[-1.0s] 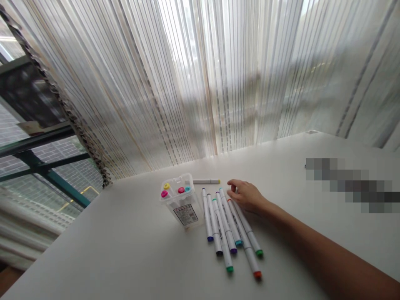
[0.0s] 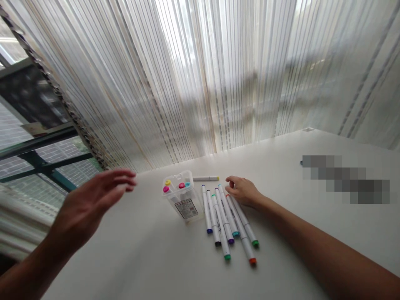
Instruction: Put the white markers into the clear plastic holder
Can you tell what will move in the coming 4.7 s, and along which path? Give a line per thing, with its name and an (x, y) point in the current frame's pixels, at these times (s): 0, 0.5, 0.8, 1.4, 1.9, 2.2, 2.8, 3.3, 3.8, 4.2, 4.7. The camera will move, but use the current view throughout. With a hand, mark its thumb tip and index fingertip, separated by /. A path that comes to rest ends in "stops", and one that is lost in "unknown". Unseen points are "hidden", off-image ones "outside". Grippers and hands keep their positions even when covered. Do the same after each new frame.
white marker with light green caps: (244, 218) (244, 218) (244, 218) (244, 218) (244, 218) (244, 218) (244, 218) (248, 223) (242, 205) (216, 198) (230, 213)
right hand: (228, 186)/(226, 182) (228, 186)/(226, 182) (228, 186)/(226, 182) (228, 185)/(226, 182) (228, 185)/(226, 182) (228, 185)/(226, 182) (226, 185)/(225, 181) (232, 192)/(234, 193) (230, 178)/(230, 182) (216, 169)/(217, 172) (216, 182)/(218, 187)

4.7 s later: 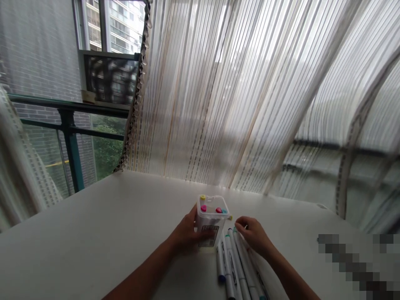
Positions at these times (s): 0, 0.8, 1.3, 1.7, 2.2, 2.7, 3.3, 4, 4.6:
white marker with reddish-pink cap: (219, 211) (219, 211) (207, 210) stops
white marker with light blue cap: (224, 212) (224, 212) (222, 211) (219, 211) (217, 211) (209, 199) stops
white marker with pale yellow cap: (230, 217) (230, 217) (230, 217) (230, 217) (230, 217) hidden hidden (228, 219) (247, 177)
right hand: (236, 223)/(234, 229) (235, 209)/(227, 208) (209, 207)/(210, 213) (209, 201)/(209, 207) (224, 212)/(216, 216) (210, 201)/(210, 203) (208, 200)/(208, 197) (231, 217)/(230, 218) (264, 163)/(263, 166)

